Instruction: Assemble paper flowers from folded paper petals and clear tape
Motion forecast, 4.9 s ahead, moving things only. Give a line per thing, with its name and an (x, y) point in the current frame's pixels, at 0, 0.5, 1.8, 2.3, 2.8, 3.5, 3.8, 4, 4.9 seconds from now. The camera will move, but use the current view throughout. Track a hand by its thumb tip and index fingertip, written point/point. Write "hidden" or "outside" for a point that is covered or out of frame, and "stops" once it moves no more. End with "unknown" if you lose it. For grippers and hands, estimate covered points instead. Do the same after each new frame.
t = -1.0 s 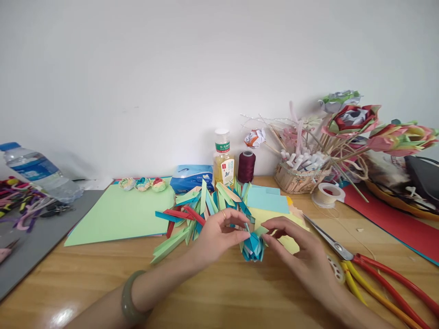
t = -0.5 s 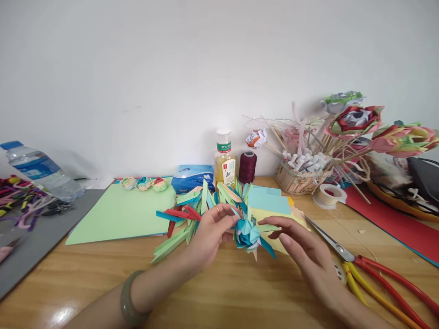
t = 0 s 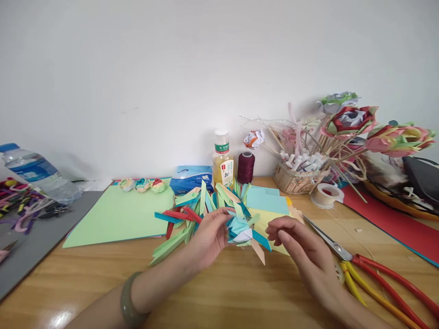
blue and green paper flower: (242, 230) (243, 233) (256, 226) (258, 227) (252, 256) (254, 252) (255, 254) (256, 256) (266, 284)
left hand: (236, 214)/(234, 214) (240, 219)/(238, 213) (246, 228)/(242, 230) (246, 230)/(242, 231) (243, 221)/(241, 219) (250, 248)/(250, 243) (251, 248)/(253, 240) (251, 250)/(254, 246) (267, 268)/(249, 255)
right hand: (278, 232)/(269, 231) (265, 260)/(264, 247) (277, 215)/(277, 228) (276, 215)/(274, 230) (268, 240)/(258, 239) (259, 247)/(256, 240) (259, 248)/(257, 243) (259, 250)/(259, 250) (257, 250)/(264, 254)

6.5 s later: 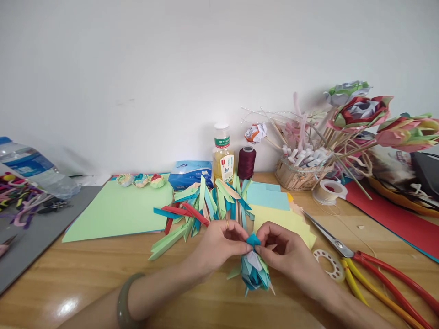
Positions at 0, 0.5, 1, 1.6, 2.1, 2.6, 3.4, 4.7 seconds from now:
blue and green paper flower: (254, 268) (253, 267) (259, 260) (249, 231) (247, 232) (245, 233) (243, 271) (255, 230)
left hand: (256, 249)/(248, 241) (247, 247)/(243, 244) (246, 242)/(247, 236) (245, 236)/(248, 241) (248, 228)/(240, 234) (244, 223)/(233, 230) (258, 241)/(255, 245) (251, 242)/(250, 242)
right hand: (252, 247)/(258, 248) (253, 244)/(258, 247) (265, 242)/(259, 247) (258, 235)/(262, 245) (252, 232)/(263, 245) (253, 231)/(263, 245) (252, 260)/(243, 250) (264, 238)/(266, 244)

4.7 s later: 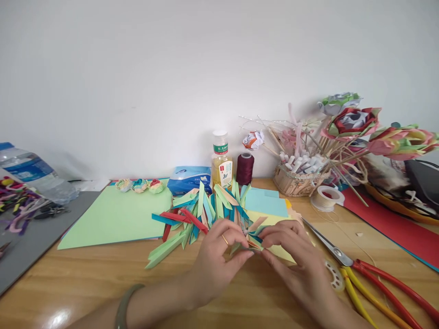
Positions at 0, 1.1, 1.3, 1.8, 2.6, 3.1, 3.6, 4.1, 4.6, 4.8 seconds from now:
blue and green paper flower: (253, 238) (254, 270) (253, 269) (255, 269) (251, 265) (248, 234) (244, 237) (244, 241) (240, 254) (242, 257)
left hand: (249, 250)/(248, 250) (253, 253)/(245, 247) (251, 255)/(244, 248) (252, 251)/(243, 247) (251, 242)/(246, 242) (241, 239)/(241, 244) (238, 229)/(233, 235) (237, 226)/(230, 232) (243, 234)/(238, 239) (245, 231)/(236, 237)
right hand: (261, 245)/(264, 252) (252, 249)/(259, 253) (252, 249)/(259, 254) (254, 247)/(259, 253) (264, 248)/(257, 253) (254, 238)/(261, 253) (253, 237)/(261, 253) (253, 236)/(262, 252) (259, 257)/(242, 250) (267, 264)/(243, 254)

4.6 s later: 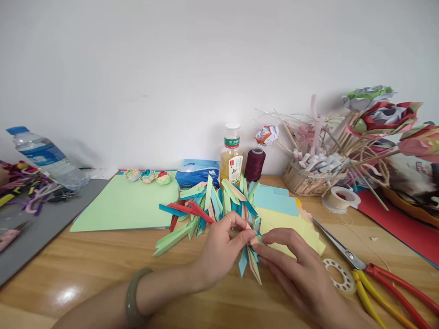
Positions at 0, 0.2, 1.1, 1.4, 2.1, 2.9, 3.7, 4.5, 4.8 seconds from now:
blue and green paper flower: (250, 249) (252, 253) (253, 270) (261, 272) (250, 263) (259, 256) (259, 260) (255, 257) (255, 252)
left hand: (254, 230)/(248, 234) (256, 227)/(246, 232) (267, 241)/(255, 243) (269, 238)/(256, 242) (266, 234)/(258, 240) (252, 244)/(253, 244) (250, 245)/(253, 247) (248, 243)/(255, 251) (249, 236)/(252, 244)
right hand: (270, 254)/(253, 246) (279, 261)/(253, 250) (269, 281)/(250, 258) (270, 265)/(255, 240) (269, 259)/(251, 247) (267, 240)/(258, 239) (264, 242)/(260, 243) (268, 246)/(269, 258) (270, 245)/(270, 254)

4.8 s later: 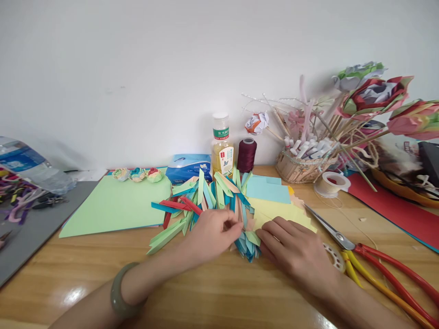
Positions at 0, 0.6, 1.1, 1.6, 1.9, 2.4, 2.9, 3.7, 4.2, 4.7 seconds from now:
blue and green paper flower: (248, 242) (249, 222) (247, 224) (246, 225) (248, 229) (241, 262) (252, 243) (258, 241) (260, 239) (263, 237)
left hand: (242, 227)/(245, 234) (243, 227)/(245, 234) (240, 219)/(235, 225) (240, 216)/(232, 222) (239, 213)/(232, 216) (254, 234)/(252, 235) (248, 232)/(255, 224) (250, 235)/(266, 233) (248, 238)/(269, 235) (248, 238)/(269, 234)
right hand: (262, 234)/(263, 243) (259, 219)/(256, 220) (253, 222)/(258, 233) (253, 221)/(258, 233) (268, 230)/(258, 226) (249, 260)/(235, 252) (254, 235)/(251, 227) (260, 240)/(257, 234) (264, 241)/(261, 240) (270, 238)/(270, 247)

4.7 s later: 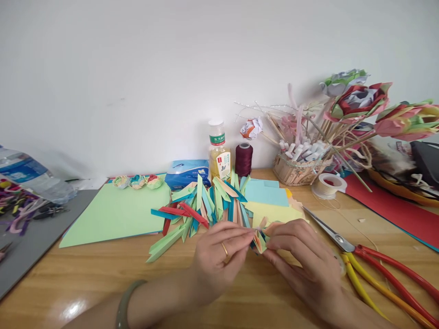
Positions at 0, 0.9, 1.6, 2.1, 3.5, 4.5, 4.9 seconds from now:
blue and green paper flower: (259, 240) (255, 272) (252, 269) (250, 267) (246, 263) (247, 234) (246, 231)
left hand: (246, 242)/(265, 238) (249, 257)/(255, 263) (251, 249)/(244, 244) (249, 245)/(244, 241) (242, 244)/(238, 241) (243, 237)/(249, 244) (239, 229)/(241, 235)
right hand: (267, 242)/(267, 251) (257, 263)/(263, 267) (247, 249)/(254, 246) (245, 249)/(254, 245) (246, 241)/(250, 249) (251, 232)/(255, 242) (250, 227)/(259, 239)

